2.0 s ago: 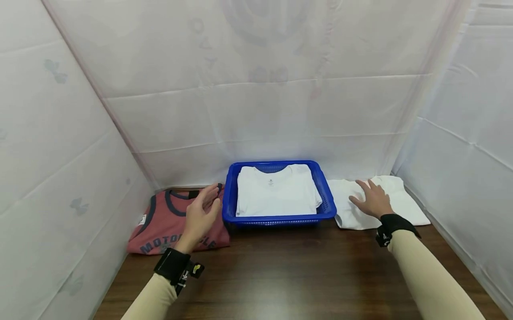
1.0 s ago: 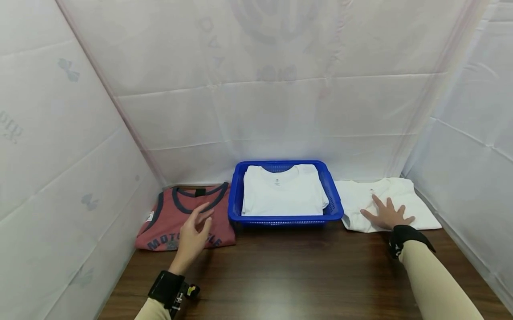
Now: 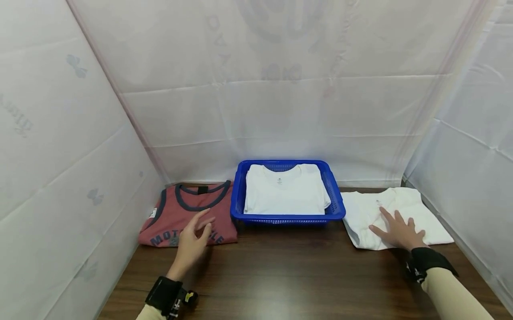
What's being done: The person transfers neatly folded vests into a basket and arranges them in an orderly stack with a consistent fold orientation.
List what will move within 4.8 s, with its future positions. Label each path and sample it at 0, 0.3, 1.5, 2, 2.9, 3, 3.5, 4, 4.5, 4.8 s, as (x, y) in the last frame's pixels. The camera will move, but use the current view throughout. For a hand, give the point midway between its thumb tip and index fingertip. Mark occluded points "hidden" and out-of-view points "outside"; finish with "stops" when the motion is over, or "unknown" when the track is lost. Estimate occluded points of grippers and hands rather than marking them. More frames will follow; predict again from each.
folded white vest: (393, 218) (395, 226) (388, 256) (385, 261) (378, 267) (378, 267) (379, 266) (376, 267) (360, 272) (349, 273)
left hand: (203, 217) (204, 219) (209, 224) (209, 226) (210, 227) (210, 228) (211, 229) (213, 230) (218, 232) (223, 233)
right hand: (371, 219) (374, 226) (368, 255) (364, 262) (380, 244) (388, 237) (391, 231) (389, 234) (381, 242) (372, 246)

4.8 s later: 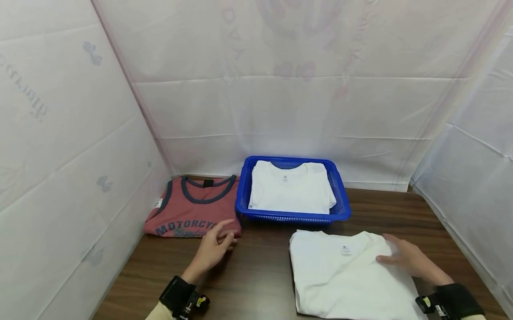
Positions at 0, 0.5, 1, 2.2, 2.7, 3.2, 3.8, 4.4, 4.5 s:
folded white vest: (351, 274) (334, 274) (320, 275) (308, 276) (307, 277) (307, 277) (307, 273) (306, 270) (305, 268)
left hand: (227, 228) (239, 235) (245, 239) (251, 241) (253, 249) (257, 250) (250, 244) stops
right hand: (376, 248) (361, 247) (347, 247) (335, 247) (334, 244) (334, 245) (342, 239) (342, 251) (342, 250)

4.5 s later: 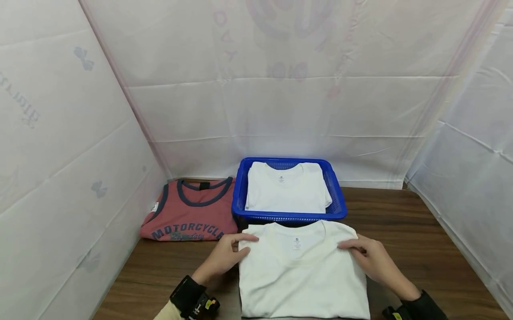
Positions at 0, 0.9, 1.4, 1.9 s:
folded white vest: (302, 268) (293, 243) (293, 224) (292, 208)
left hand: (248, 245) (235, 223) (236, 207) (235, 196)
right hand: (339, 249) (340, 230) (338, 217) (337, 203)

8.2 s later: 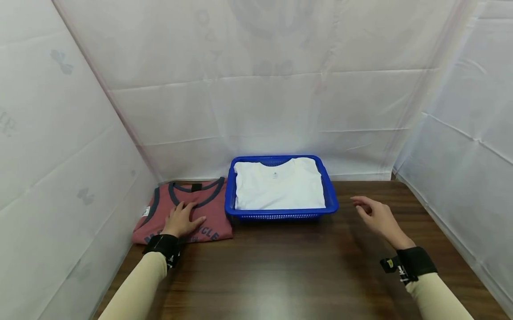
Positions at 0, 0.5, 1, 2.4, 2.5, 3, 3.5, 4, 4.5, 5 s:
folded red motorcycle-print vest: (184, 212) (184, 212) (184, 212) (185, 240) (184, 241) (183, 246) (181, 257) (179, 266) (183, 267) (185, 266)
left hand: (193, 211) (192, 213) (191, 218) (188, 246) (187, 248) (186, 258) (185, 274) (183, 287) (161, 236) (167, 232)
right hand: (349, 203) (348, 210) (344, 211) (344, 215) (343, 216) (342, 217) (342, 218) (339, 218) (343, 219) (348, 223)

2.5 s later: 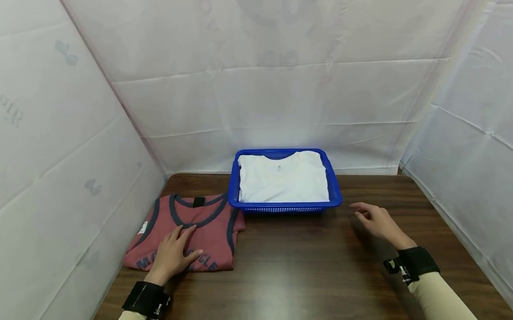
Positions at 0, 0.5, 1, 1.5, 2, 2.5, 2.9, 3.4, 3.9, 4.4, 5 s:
folded red motorcycle-print vest: (188, 233) (188, 238) (186, 249) (184, 257) (188, 258) (190, 257) (189, 258) (189, 259) (188, 264) (197, 268) (217, 268)
left hand: (192, 240) (190, 249) (189, 264) (187, 277) (166, 228) (172, 224) (173, 226) (173, 232) (171, 238) (179, 237) (195, 233)
right hand: (347, 210) (346, 212) (346, 213) (343, 212) (347, 214) (351, 218) (350, 219) (349, 220) (348, 220) (341, 222) (335, 230)

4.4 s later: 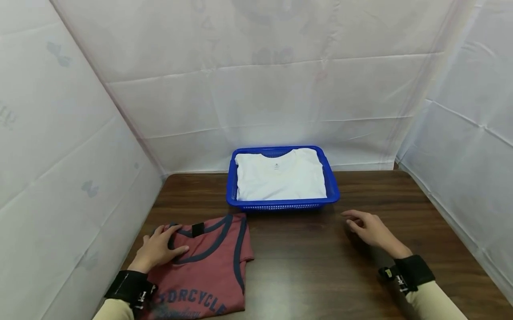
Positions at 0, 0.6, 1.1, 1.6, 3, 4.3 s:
folded red motorcycle-print vest: (196, 268) (216, 268) (233, 266) (234, 266) (264, 262) (289, 260)
left hand: (177, 238) (193, 233) (209, 228) (194, 226) (216, 241) (238, 236)
right hand: (339, 219) (333, 226) (330, 229) (333, 230) (342, 229) (327, 222)

